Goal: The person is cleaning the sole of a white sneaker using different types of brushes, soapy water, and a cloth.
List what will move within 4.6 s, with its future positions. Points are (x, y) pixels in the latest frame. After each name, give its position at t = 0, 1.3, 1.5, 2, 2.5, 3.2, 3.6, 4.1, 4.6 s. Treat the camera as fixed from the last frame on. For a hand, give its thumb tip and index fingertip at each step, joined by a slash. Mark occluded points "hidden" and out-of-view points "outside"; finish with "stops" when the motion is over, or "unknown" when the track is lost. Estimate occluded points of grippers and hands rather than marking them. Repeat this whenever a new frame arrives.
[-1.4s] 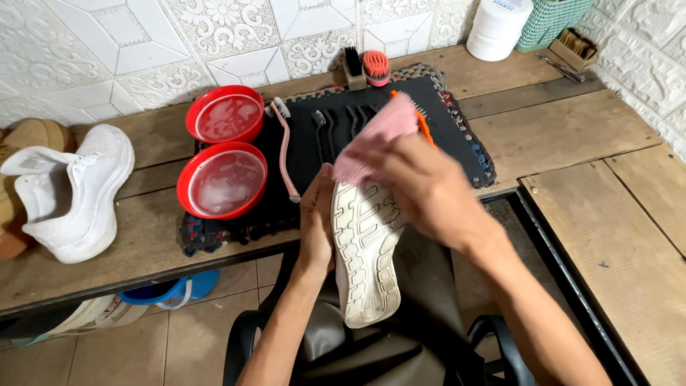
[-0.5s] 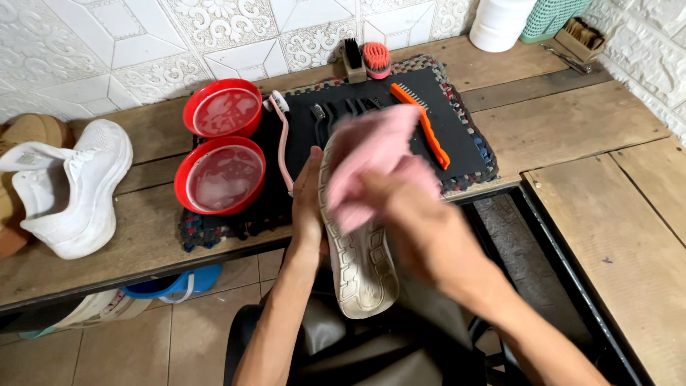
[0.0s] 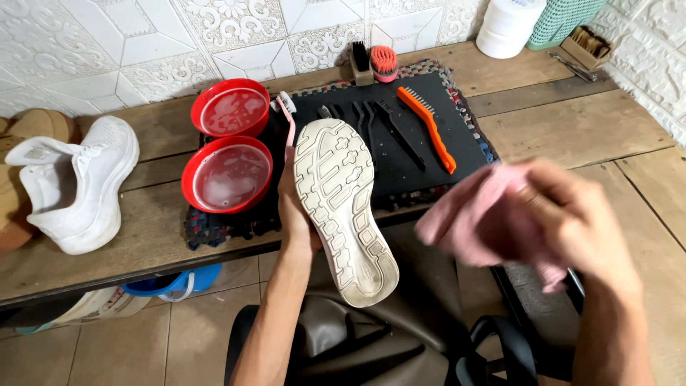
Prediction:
white sneaker with cream sole: (342, 210) (385, 288) (382, 298) (366, 299) (362, 289) (341, 270) (339, 270) (328, 240) (331, 245)
pink cloth: (491, 220) (572, 153) stops
long orange brush: (430, 128) (430, 128) (430, 128) (430, 128) (430, 128) (421, 71) (252, 95) (230, 98) (229, 159)
left hand: (287, 150)/(326, 146) (344, 289)/(376, 233) (346, 258)/(373, 245) (356, 240)/(384, 230) (345, 240)/(354, 244) (323, 227)/(336, 215) (316, 227)/(331, 221) (306, 199)/(318, 192) (315, 209)/(326, 197)
right hand: (518, 189)/(508, 194) (450, 270)/(380, 225) (452, 268)/(375, 236) (424, 269)/(360, 220) (406, 238)/(382, 169) (438, 101)/(450, 102) (272, 83)/(276, 77) (248, 97)/(254, 90) (255, 153)/(251, 140)

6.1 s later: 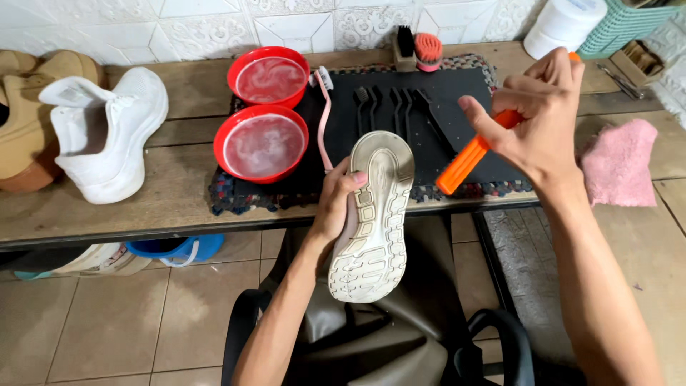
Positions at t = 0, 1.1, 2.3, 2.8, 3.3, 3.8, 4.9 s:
white sneaker with cream sole: (372, 218) (395, 247) (403, 216) (396, 211) (397, 214) (398, 215) (381, 208)
long orange brush: (495, 133) (497, 131) (504, 119) (470, 148) (465, 159) (497, 109) (535, 99)
left hand: (363, 176)/(375, 171) (397, 205)/(396, 192) (398, 171)/(400, 165) (391, 168)/(395, 164) (391, 173)/(394, 168) (394, 177)/(398, 167) (361, 164)/(385, 144)
right hand: (466, 101)/(500, 130) (500, 87)/(511, 108) (516, 82)/(527, 109) (472, 110)/(483, 134) (472, 118)/(480, 146) (509, 64)/(532, 98) (543, 52)/(546, 106)

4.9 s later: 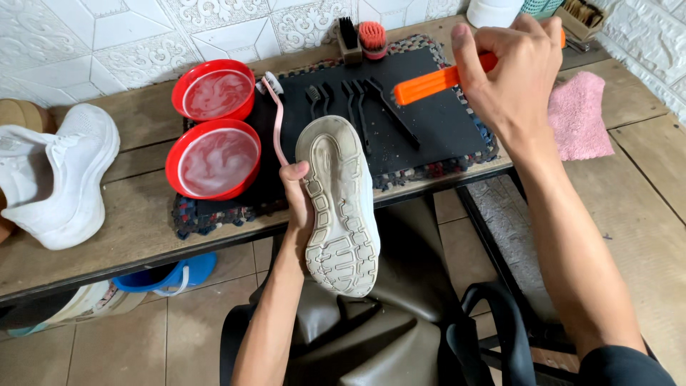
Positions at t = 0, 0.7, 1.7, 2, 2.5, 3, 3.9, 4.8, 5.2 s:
white sneaker with cream sole: (339, 206) (352, 211) (353, 211) (353, 210) (354, 214) (351, 220) (355, 217) (353, 219) (355, 212)
long orange brush: (463, 72) (393, 176) (428, 134) (428, 133) (415, 142) (400, 147) (425, 92) (401, 127) (408, 92)
left hand: (309, 165)/(333, 141) (341, 164)/(351, 151) (334, 165)/(337, 160) (336, 163)/(338, 158) (343, 176)/(346, 166) (344, 186)/(343, 174) (344, 184)/(348, 167) (344, 189)/(347, 174) (346, 179)/(355, 159)
right hand: (460, 24)/(477, 78) (382, 138)/(407, 158) (444, 87)/(456, 116) (444, 87)/(456, 117) (422, 99)/(441, 124) (397, 105)/(419, 124) (430, 55)/(454, 79) (395, 90)/(415, 110) (406, 53)/(432, 76)

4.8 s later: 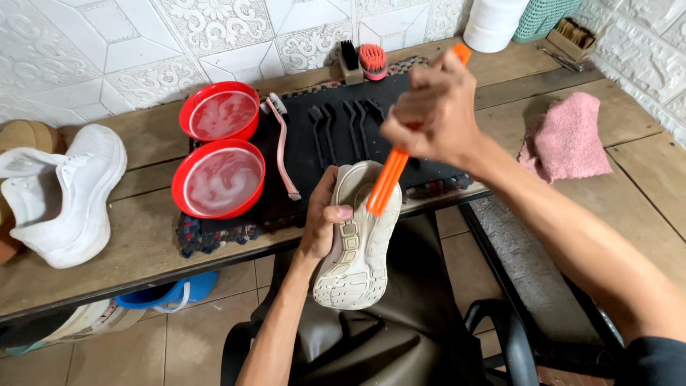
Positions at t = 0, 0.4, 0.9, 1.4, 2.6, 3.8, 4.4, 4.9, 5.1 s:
white sneaker with cream sole: (357, 238) (359, 231) (356, 230) (354, 238) (361, 229) (363, 218) (362, 206) stops
long orange brush: (404, 148) (410, 115) (397, 151) (382, 195) (401, 161) (404, 157) (393, 158) (398, 125) (406, 98)
left hand: (348, 209)/(351, 193) (351, 199)/(359, 178) (346, 188)/(348, 183) (353, 193)/(347, 191) (350, 185)/(345, 183) (351, 173)/(348, 175) (353, 163)/(346, 166) (349, 163)/(347, 166) (348, 167)/(346, 166)
right hand: (398, 113)/(418, 132) (408, 78)/(434, 99) (394, 110)/(414, 132) (351, 169)/(389, 180) (367, 141)/(417, 144) (397, 115)/(430, 142) (367, 128)/(410, 142) (395, 89)/(418, 108) (407, 56)/(433, 84)

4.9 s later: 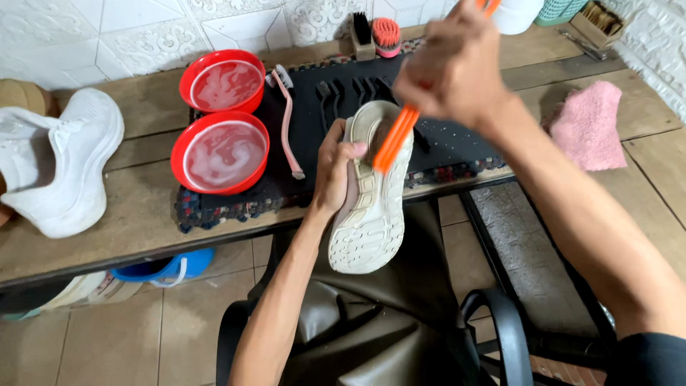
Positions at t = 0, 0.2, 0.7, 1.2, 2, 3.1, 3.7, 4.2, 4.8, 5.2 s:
white sneaker with cream sole: (370, 190) (369, 192) (368, 186) (375, 157) (375, 170) (378, 166) (381, 167) (379, 168) (382, 171) (376, 176)
pink cloth: (590, 128) (590, 128) (590, 128) (590, 128) (590, 128) (590, 128) (582, 127) (609, 103) (490, 141) (403, 65)
long orange brush: (416, 105) (426, 76) (413, 153) (426, 126) (444, 68) (494, 55) (475, 107) stops
left hand: (360, 145)/(357, 148) (358, 149)/(355, 148) (355, 139)/(357, 139) (359, 110)/(357, 114) (360, 121)/(360, 124) (362, 121)/(365, 116) (361, 125)/(368, 122) (359, 126)/(368, 119) (366, 125)/(367, 122) (364, 125)/(361, 123)
right hand: (413, 67)/(437, 89) (428, 32)/(454, 64) (408, 110)/(430, 136) (427, 83)/(443, 112) (440, 44)/(453, 68) (503, 64)/(507, 82) (607, 95)/(639, 105) (638, 89)/(623, 99) (491, 129)/(492, 118) (414, 111)/(390, 97)

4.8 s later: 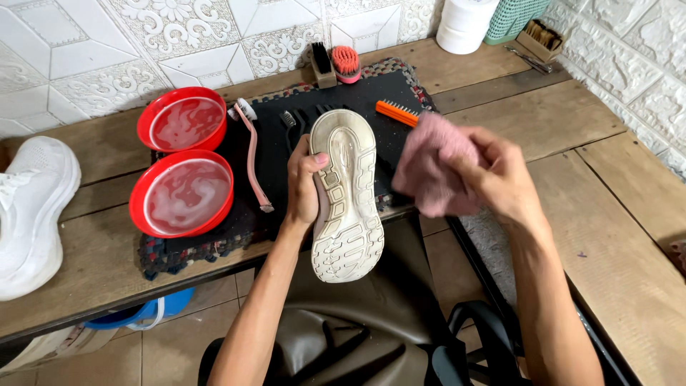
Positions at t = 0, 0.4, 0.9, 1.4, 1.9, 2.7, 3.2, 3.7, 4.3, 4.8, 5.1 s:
pink cloth: (437, 166) (328, 114) (409, 227) (350, 107) (398, 237) (357, 187) (384, 59) (370, 221) (553, 135) (546, 148) (546, 148)
long orange brush: (401, 113) (401, 113) (401, 113) (401, 113) (401, 113) (401, 113) (401, 113) (401, 113) (401, 113) (386, 65) (256, 48)
left hand: (325, 153)/(327, 149) (323, 153)/(321, 151) (318, 152)/(317, 150) (325, 151)/(322, 147) (324, 150)/(321, 147) (316, 147)/(315, 148) (315, 150)/(314, 153) (317, 151)/(311, 156) (316, 151)/(315, 158) (324, 149)/(324, 147) (322, 150)/(321, 148)
right hand: (445, 148)/(445, 137) (365, 140)/(339, 129) (425, 203)/(413, 211) (363, 147)/(346, 128) (415, 207)/(403, 224) (379, 222)/(356, 209) (389, 109)/(376, 73) (391, 249)/(371, 241) (562, 105)/(572, 85) (412, 76)/(416, 68) (290, 52)/(287, 34)

